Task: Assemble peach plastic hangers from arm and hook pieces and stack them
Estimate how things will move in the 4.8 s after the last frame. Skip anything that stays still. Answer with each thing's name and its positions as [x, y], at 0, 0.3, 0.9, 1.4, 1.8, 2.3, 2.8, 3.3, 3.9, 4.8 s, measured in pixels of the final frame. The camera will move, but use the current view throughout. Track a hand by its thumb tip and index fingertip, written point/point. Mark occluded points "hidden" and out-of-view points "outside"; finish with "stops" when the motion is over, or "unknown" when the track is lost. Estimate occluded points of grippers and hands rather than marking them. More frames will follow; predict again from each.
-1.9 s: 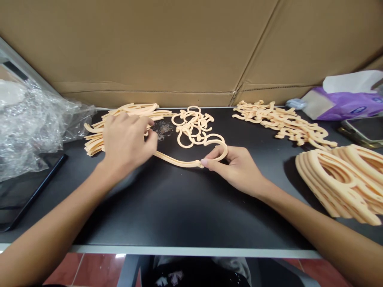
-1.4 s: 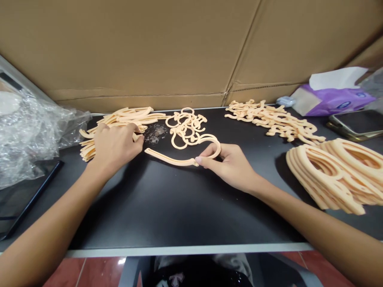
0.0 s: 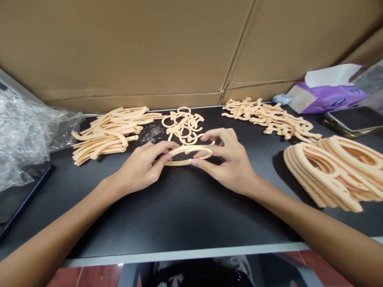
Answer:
peach hanger hook with attached arm: [184, 163] [182, 164] [182, 163] [179, 159] [179, 161] [176, 159] [175, 159] [176, 159] [176, 161] [179, 170]
curved peach slotted hanger arm: [187, 148] [186, 152] [191, 152] [203, 128] [213, 127] [207, 135] [202, 139] [216, 135] [218, 138] [224, 152]
left hand: [171, 156]/[178, 148] [171, 155]/[181, 149] [184, 171]/[183, 167] [177, 163]/[180, 159] [178, 165]/[181, 163] [175, 163]/[178, 160] [173, 162]/[176, 160] [176, 162]/[177, 161] [178, 165]/[180, 162] [179, 171]/[182, 165]
right hand: [194, 159]/[194, 160] [193, 160]/[194, 164] [191, 162]/[191, 163] [208, 138]/[208, 130] [211, 133]/[212, 131] [207, 139]/[204, 127] [206, 140]/[202, 136] [206, 146]/[205, 128] [206, 142]/[207, 138] [192, 163]/[200, 155]

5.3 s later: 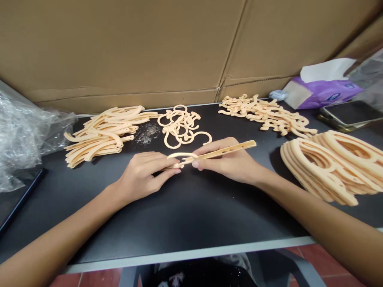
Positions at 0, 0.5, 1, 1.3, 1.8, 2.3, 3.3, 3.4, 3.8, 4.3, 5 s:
peach hanger hook with attached arm: [177, 164] [176, 165] [176, 166] [176, 167] [178, 169] [174, 169] [178, 179] [178, 178] [176, 175] [173, 169] [174, 171]
curved peach slotted hanger arm: [220, 151] [221, 153] [222, 154] [222, 157] [222, 159] [220, 163] [227, 174] [226, 172] [221, 163] [218, 162] [214, 187]
left hand: [178, 170]/[181, 167] [177, 170]/[182, 167] [177, 172]/[185, 172] [178, 173]/[186, 173] [179, 174]/[189, 175] [180, 174]/[187, 174] [177, 177]/[184, 176] [177, 176]/[184, 176] [176, 172]/[183, 173] stops
right hand: [193, 165]/[190, 160] [194, 170]/[191, 165] [193, 172]/[190, 166] [194, 173]/[189, 168] [195, 172]/[188, 170] [196, 171]/[188, 174] [199, 173]/[191, 180] [198, 173]/[191, 178] [196, 173]/[190, 174] [192, 171]/[189, 171] [195, 178]/[193, 182]

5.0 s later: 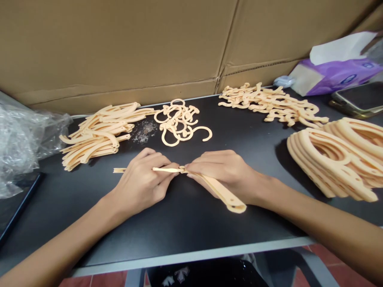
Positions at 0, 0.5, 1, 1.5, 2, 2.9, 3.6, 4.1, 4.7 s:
peach hanger hook with attached arm: [174, 170] [173, 167] [170, 149] [170, 148] [176, 148] stops
curved peach slotted hanger arm: [214, 187] [212, 163] [207, 149] [193, 161] [199, 154] [209, 145] stops
left hand: [175, 170]/[179, 171] [175, 169]/[179, 170] [169, 157]/[171, 149] [169, 155]/[170, 152] [169, 160]/[172, 159] [182, 225]/[181, 185] [182, 223]/[184, 185] stops
right hand: [194, 177]/[192, 182] [189, 169]/[185, 175] [195, 144]/[196, 144] [192, 169]/[192, 165] [200, 154]/[203, 160] [204, 200]/[199, 181] [212, 209]/[213, 170] stops

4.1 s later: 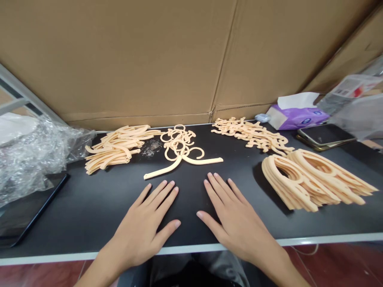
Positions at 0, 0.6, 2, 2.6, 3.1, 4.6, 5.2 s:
peach hanger hook with attached arm: [177, 163] [177, 163] [174, 158] [184, 170] [185, 169] [168, 158] [164, 155]
curved peach slotted hanger arm: [202, 162] [202, 162] [196, 153] [205, 171] [204, 173] [191, 161] [189, 160]
left hand: [175, 222]/[180, 190] [175, 222]/[180, 190] [174, 161]/[180, 157] [187, 173]/[178, 182] [185, 172]/[176, 181] [173, 160]/[161, 168] [173, 159]/[161, 169]
right hand: [200, 213]/[204, 182] [200, 214]/[204, 183] [206, 209]/[204, 190] [243, 136]/[241, 138] unknown

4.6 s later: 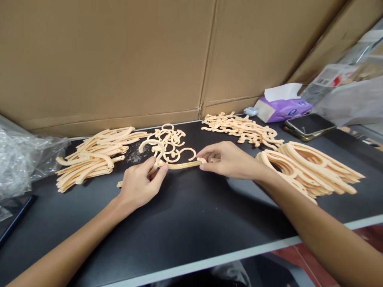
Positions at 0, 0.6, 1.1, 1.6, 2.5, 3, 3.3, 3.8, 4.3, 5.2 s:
peach hanger hook with attached arm: [157, 163] [153, 160] [153, 159] [154, 160] [143, 175] [131, 186] stops
curved peach slotted hanger arm: [183, 165] [181, 164] [181, 165] [181, 166] [173, 170] [178, 180] [181, 182] stops
small peach hanger end clip: [202, 161] [203, 159] [202, 161] hidden hidden hidden [190, 178] [189, 179] [189, 179] [192, 183]
left hand: [162, 166]/[149, 176] [162, 166]/[148, 178] [162, 165]/[151, 177] [162, 166]/[154, 175] [182, 196]/[179, 201] [179, 183]/[179, 184] stops
right hand: [202, 165]/[197, 160] [202, 160]/[197, 163] [202, 163]/[197, 167] [202, 162]/[198, 168] [198, 163]/[194, 166] [187, 180]/[187, 184] [188, 179]/[187, 183] [191, 176]/[186, 177] [192, 178]/[193, 184] [193, 178]/[198, 188]

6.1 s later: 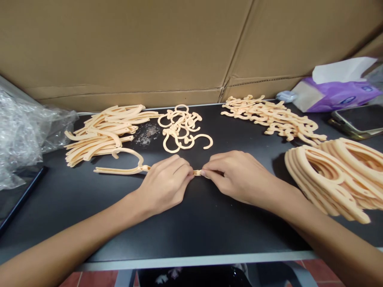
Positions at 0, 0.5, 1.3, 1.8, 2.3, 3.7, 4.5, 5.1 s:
curved peach slotted hanger arm: [194, 172] [194, 171] [193, 172] [191, 171] hidden [197, 175] [191, 180] [185, 192]
small peach hanger end clip: [202, 173] hidden hidden [212, 168] [223, 154] [226, 174] [222, 178] [211, 197]
small peach hanger end clip: hidden hidden hidden hidden hidden [221, 144] [212, 149] [192, 165]
left hand: [191, 173]/[190, 177] [190, 172]/[189, 177] [190, 172]/[187, 178] [190, 172]/[187, 177] [182, 170]/[201, 161] [192, 177]/[192, 179] [198, 181]/[194, 176] [190, 171]/[192, 172]
right hand: [204, 170]/[209, 181] [206, 172]/[211, 181] [213, 175]/[212, 183] [219, 151]/[216, 160] [255, 138]/[262, 135] [224, 143]/[212, 140] [204, 161]/[212, 163] [192, 185]/[192, 177]

